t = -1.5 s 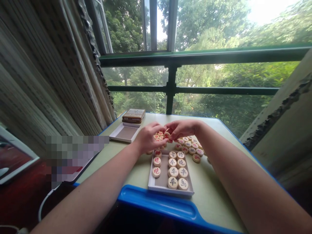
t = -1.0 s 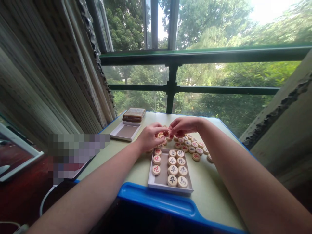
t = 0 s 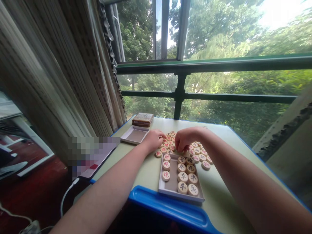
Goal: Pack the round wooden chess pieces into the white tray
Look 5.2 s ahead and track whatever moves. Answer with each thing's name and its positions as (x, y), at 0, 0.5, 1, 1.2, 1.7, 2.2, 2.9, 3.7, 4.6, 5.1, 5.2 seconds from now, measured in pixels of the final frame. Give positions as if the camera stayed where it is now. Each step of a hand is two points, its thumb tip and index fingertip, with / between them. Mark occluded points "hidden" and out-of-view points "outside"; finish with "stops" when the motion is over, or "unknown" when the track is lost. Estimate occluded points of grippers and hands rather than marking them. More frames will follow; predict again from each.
round wooden chess piece with red character: (158, 154) (158, 154) (158, 154) (158, 154) (158, 154) (159, 152) (158, 149) (157, 148) (157, 151) (160, 166) (162, 168)
left hand: (161, 138)/(166, 139) (164, 139)/(165, 139) (156, 140)/(165, 136) (158, 145)/(165, 145) (164, 149)/(168, 145) (159, 156)/(161, 152) (159, 151)/(158, 148) (158, 152)/(159, 149) (158, 155)/(160, 149) (163, 173)/(162, 162) (165, 177)/(164, 164)
right hand: (179, 155)/(179, 151) (177, 146)/(178, 145) (175, 141)/(175, 143) (189, 136)/(187, 135) (189, 144)/(187, 145) (189, 143)/(188, 144) (190, 143)/(190, 146) (193, 140)/(192, 141) (182, 149)/(182, 148) (189, 143)/(186, 143) (190, 142)/(188, 142)

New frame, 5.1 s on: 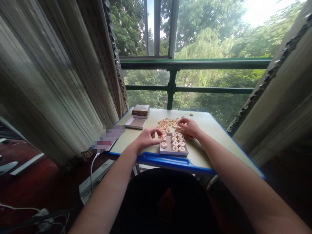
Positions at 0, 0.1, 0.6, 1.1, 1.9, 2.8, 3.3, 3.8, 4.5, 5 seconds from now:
round wooden chess piece with red character: (160, 138) (162, 139) (163, 143) (164, 143) (164, 143) (164, 135) (164, 135) (163, 136) (162, 131) (162, 133)
left hand: (163, 141)/(161, 136) (164, 143)/(163, 137) (166, 147)/(163, 142) (166, 147)/(164, 142) (166, 147)/(163, 141) (166, 139)/(162, 136) (165, 138)/(165, 137) (164, 139)/(164, 137) (163, 132)/(160, 136) (161, 131)/(160, 135)
right hand: (179, 124)/(178, 125) (180, 123)/(178, 124) (180, 126)/(177, 126) (181, 125)/(178, 125) (174, 128)/(176, 129) (170, 134)/(171, 132) (165, 138)/(166, 136) (165, 139)/(163, 135) (166, 135)/(162, 129) (165, 138)/(165, 135)

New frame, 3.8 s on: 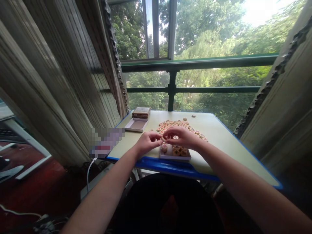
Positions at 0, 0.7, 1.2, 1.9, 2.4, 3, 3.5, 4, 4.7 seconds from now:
round wooden chess piece with red character: (163, 138) (161, 134) (162, 136) (165, 149) (164, 149) (164, 152) stops
left hand: (164, 142)/(164, 140) (162, 135)/(160, 139) (161, 134)/(160, 137) (160, 136)/(160, 140) (159, 137)/(158, 140) (159, 138)/(158, 142) (159, 138)/(157, 142) (159, 139)/(156, 144) (164, 150)/(153, 151)
right hand: (165, 141)/(163, 138) (165, 138)/(161, 131) (165, 141)/(165, 138) (166, 153)/(164, 150) (165, 152)/(163, 150) (166, 152)/(164, 152) (166, 154)/(164, 155) (169, 152)/(167, 153) (169, 153)/(168, 157)

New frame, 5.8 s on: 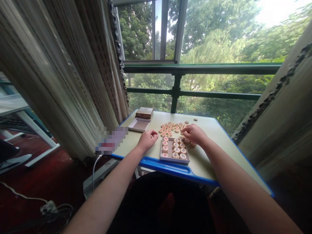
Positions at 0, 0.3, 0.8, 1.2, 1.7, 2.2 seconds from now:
left hand: (157, 135)/(157, 135) (156, 134)/(156, 126) (160, 129)/(165, 127) (160, 129)/(166, 129) (162, 130)/(169, 129) (165, 132)/(170, 132)

